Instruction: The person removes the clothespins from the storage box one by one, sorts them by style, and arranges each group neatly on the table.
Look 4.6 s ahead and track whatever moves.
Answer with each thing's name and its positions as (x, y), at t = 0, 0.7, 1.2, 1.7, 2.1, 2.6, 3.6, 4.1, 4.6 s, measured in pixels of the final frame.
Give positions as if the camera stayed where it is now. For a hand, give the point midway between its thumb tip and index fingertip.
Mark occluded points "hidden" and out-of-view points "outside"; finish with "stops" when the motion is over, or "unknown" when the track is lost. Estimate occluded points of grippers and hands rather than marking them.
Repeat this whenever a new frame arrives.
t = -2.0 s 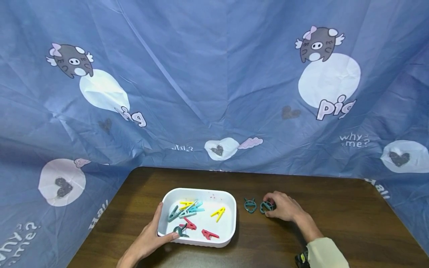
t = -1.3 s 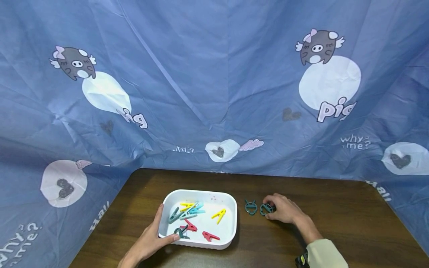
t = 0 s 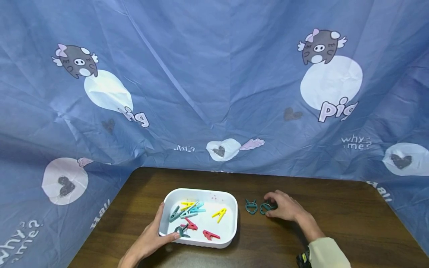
right hand: (261, 204) (255, 196) (240, 195) (223, 196) (210, 203) (200, 212) (185, 223) (182, 225) (179, 225)

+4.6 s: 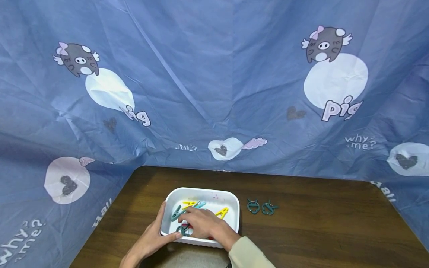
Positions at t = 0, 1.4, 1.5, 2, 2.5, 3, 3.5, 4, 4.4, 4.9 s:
dark teal rounded clip: (183, 230) (183, 230) (183, 230) (184, 229) (183, 229) (186, 227) (191, 223) (195, 218) (202, 214) (213, 207)
right hand: (180, 225) (180, 225) (180, 226) (179, 226) (181, 225) (186, 225) (191, 220) (194, 217) (202, 211) (212, 204)

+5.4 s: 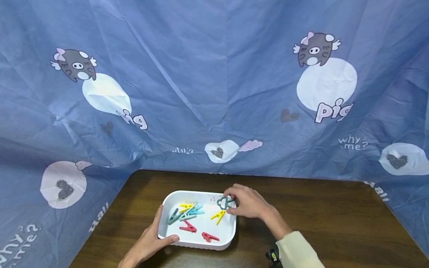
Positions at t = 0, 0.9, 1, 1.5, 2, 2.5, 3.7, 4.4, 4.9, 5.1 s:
dark teal rounded clip: (225, 203) (255, 199) (258, 199) (272, 201) (282, 204) (285, 209) (284, 212) stops
right hand: (223, 201) (251, 198) (254, 197) (268, 198) (276, 202) (279, 207) (279, 210) (276, 205) (266, 197) (261, 195)

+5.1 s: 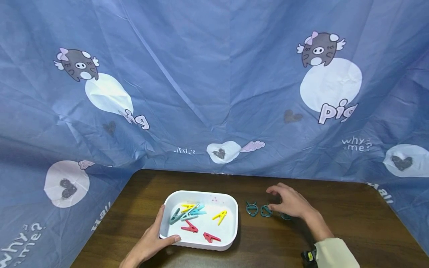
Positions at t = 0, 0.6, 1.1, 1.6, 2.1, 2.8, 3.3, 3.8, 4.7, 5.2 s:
right hand: (263, 196) (242, 194) (230, 199) (218, 206) (212, 211) (206, 225) (205, 229) stops

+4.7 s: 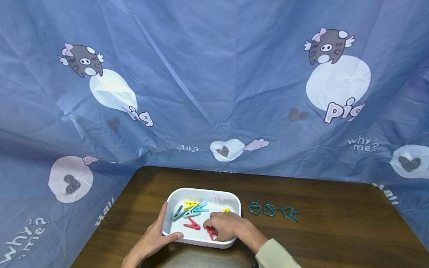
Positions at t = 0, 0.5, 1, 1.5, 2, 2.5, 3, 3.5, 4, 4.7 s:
red clothespin: (212, 232) (212, 231) (212, 229) (211, 224) (215, 218) (223, 210) (234, 204) (246, 204) (250, 213) (253, 223)
right hand: (208, 230) (208, 229) (208, 227) (207, 222) (211, 215) (217, 207) (228, 201) (238, 201) (242, 209) (245, 220)

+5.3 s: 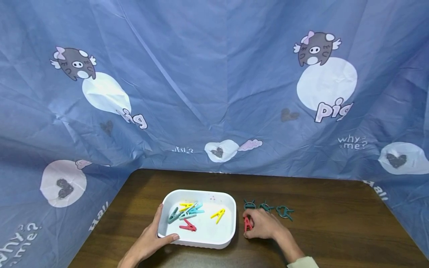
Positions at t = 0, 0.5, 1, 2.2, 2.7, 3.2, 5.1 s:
right hand: (240, 221) (240, 221) (240, 220) (231, 202) (223, 201) (216, 204) (216, 214)

